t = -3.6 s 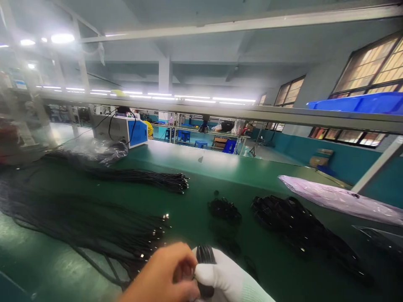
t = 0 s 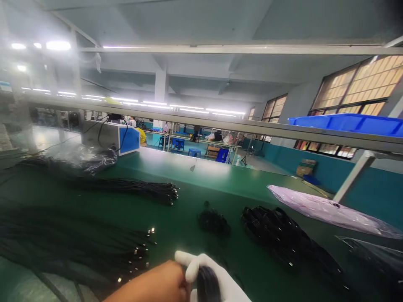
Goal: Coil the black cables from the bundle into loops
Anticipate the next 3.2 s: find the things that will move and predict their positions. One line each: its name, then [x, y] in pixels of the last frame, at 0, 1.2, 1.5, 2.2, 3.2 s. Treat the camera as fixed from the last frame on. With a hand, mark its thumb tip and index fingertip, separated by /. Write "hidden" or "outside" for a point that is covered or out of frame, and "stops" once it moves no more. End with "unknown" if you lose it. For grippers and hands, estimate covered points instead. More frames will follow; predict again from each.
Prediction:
black cable: [208, 285] [193, 269] [191, 271] [187, 272] [189, 277]
right hand: outside/[191, 274] [195, 273]/[187, 252] [191, 286]/[184, 265] [182, 290]/[177, 258] [198, 262]/[177, 266]

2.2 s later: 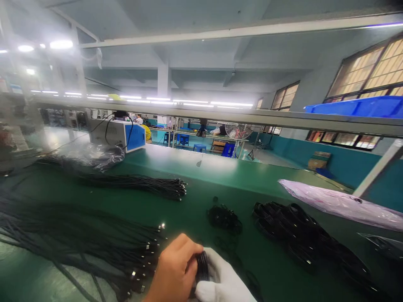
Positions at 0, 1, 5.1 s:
left hand: [188, 258]/[202, 256] [190, 269]/[206, 246] [126, 174]/[135, 170]
right hand: [198, 290]/[189, 255] [213, 261]/[191, 264] unknown

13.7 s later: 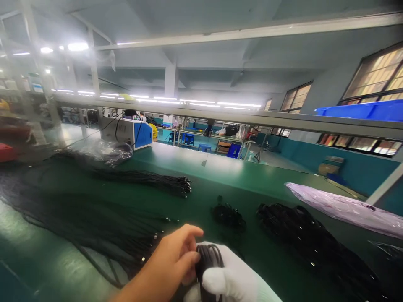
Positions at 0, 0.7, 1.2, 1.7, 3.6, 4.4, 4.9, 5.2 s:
black cable: [209, 270] [204, 268] [197, 280] [196, 275] [227, 250] [209, 255] [223, 257] [213, 259]
left hand: [194, 256]/[205, 244] [195, 295]/[193, 290] [185, 261]/[191, 260] [185, 263]/[190, 263] unknown
right hand: [204, 283]/[192, 267] [200, 255]/[197, 264] [192, 290]/[183, 284] [192, 297]/[188, 288] [213, 266]/[208, 233] [200, 266]/[198, 235] [220, 278]/[209, 243] [215, 261]/[199, 246]

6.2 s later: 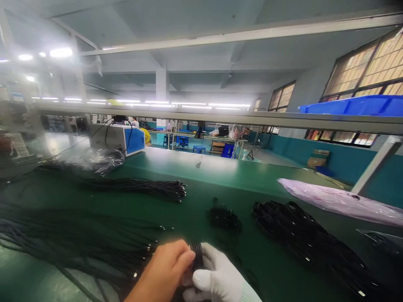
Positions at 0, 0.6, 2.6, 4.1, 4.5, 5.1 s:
black cable: hidden hidden hidden [206, 280] [269, 268] [222, 285]
left hand: [191, 258]/[190, 264] [184, 248]/[197, 247] unknown

